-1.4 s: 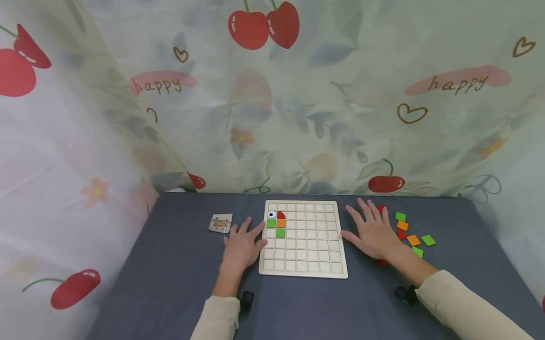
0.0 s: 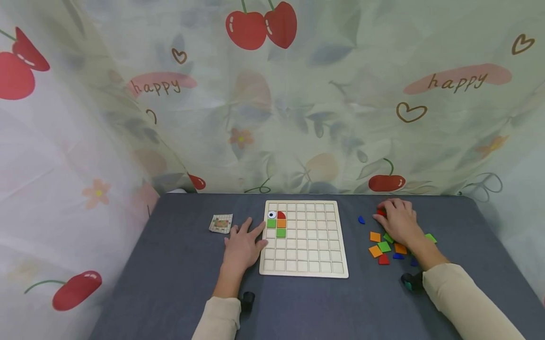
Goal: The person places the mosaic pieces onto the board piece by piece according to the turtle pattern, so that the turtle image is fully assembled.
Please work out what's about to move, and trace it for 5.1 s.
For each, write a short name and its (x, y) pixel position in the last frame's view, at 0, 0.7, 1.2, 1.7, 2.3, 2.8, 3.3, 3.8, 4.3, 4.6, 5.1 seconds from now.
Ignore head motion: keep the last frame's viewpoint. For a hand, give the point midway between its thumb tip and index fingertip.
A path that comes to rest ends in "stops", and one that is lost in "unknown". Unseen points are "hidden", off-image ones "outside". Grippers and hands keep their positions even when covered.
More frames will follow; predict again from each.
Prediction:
red quarter-circle tile: (381, 211) (374, 211) (348, 214) (317, 223) (289, 237) (281, 240) stops
right hand: (374, 210) (369, 212) (343, 214) (313, 224) (287, 237) (280, 240) (280, 240) (283, 235) (295, 230) (309, 229) (339, 227)

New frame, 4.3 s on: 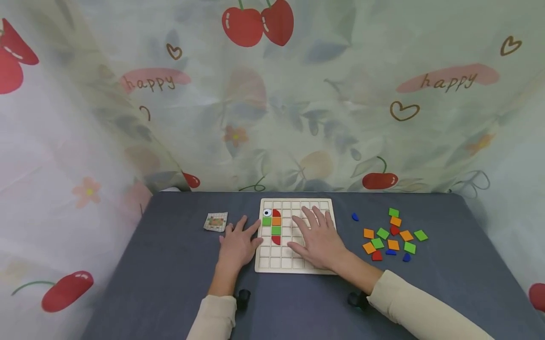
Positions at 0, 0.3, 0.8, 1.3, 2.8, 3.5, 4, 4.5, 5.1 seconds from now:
orange square tile: (369, 233) (369, 233) (369, 233) (369, 233) (345, 230) (306, 229) (287, 230) stops
right hand: (290, 228) (304, 227) (334, 224) (356, 225) (343, 226) (304, 229) (286, 230) stops

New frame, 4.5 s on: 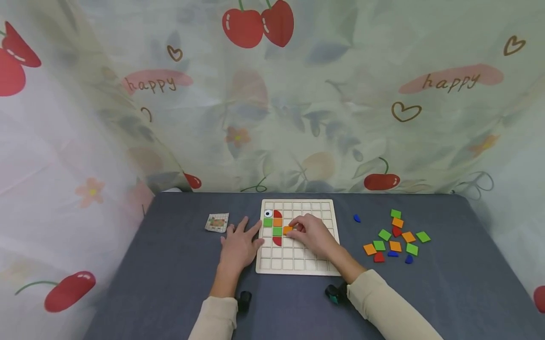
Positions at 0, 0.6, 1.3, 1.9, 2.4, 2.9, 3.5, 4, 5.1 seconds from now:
orange square tile: (370, 249) (370, 249) (370, 249) (370, 249) (370, 249) (370, 249) (369, 249) (356, 242) (292, 243)
right hand: (287, 229) (288, 230) (293, 234) (317, 237) (341, 238) (361, 243) (363, 248) (350, 241) (289, 242)

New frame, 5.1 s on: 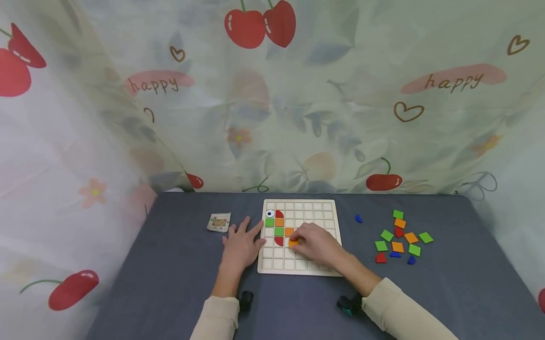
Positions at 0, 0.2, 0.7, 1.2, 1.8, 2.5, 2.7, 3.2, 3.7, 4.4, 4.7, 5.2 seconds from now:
blue semicircle tile: (359, 219) (359, 219) (359, 219) (359, 219) (359, 219) hidden hidden hidden (361, 223) (358, 225) (353, 226) (321, 232)
right hand: (291, 242) (288, 242) (287, 242) (289, 240) (302, 233) (329, 223) (337, 222) (351, 220) (357, 222) (354, 224) (347, 225) (317, 231)

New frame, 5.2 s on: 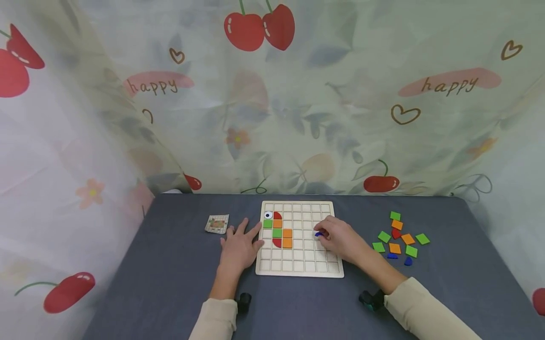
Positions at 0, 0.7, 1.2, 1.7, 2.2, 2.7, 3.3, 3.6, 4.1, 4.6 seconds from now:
blue semicircle tile: (318, 233) (290, 251) (287, 255) stops
right hand: (315, 232) (287, 248) (285, 252) (286, 253) (298, 242) (326, 233) (360, 225) (373, 228) (380, 235) (373, 231)

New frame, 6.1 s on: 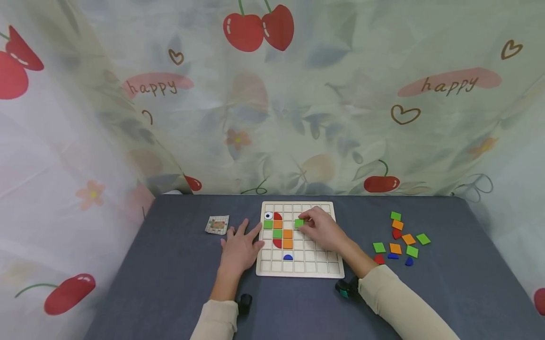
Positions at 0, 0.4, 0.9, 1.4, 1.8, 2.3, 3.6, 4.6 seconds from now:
right hand: (298, 221) (297, 222) (296, 223) (298, 223) (298, 221) (308, 224) (364, 239) (372, 245)

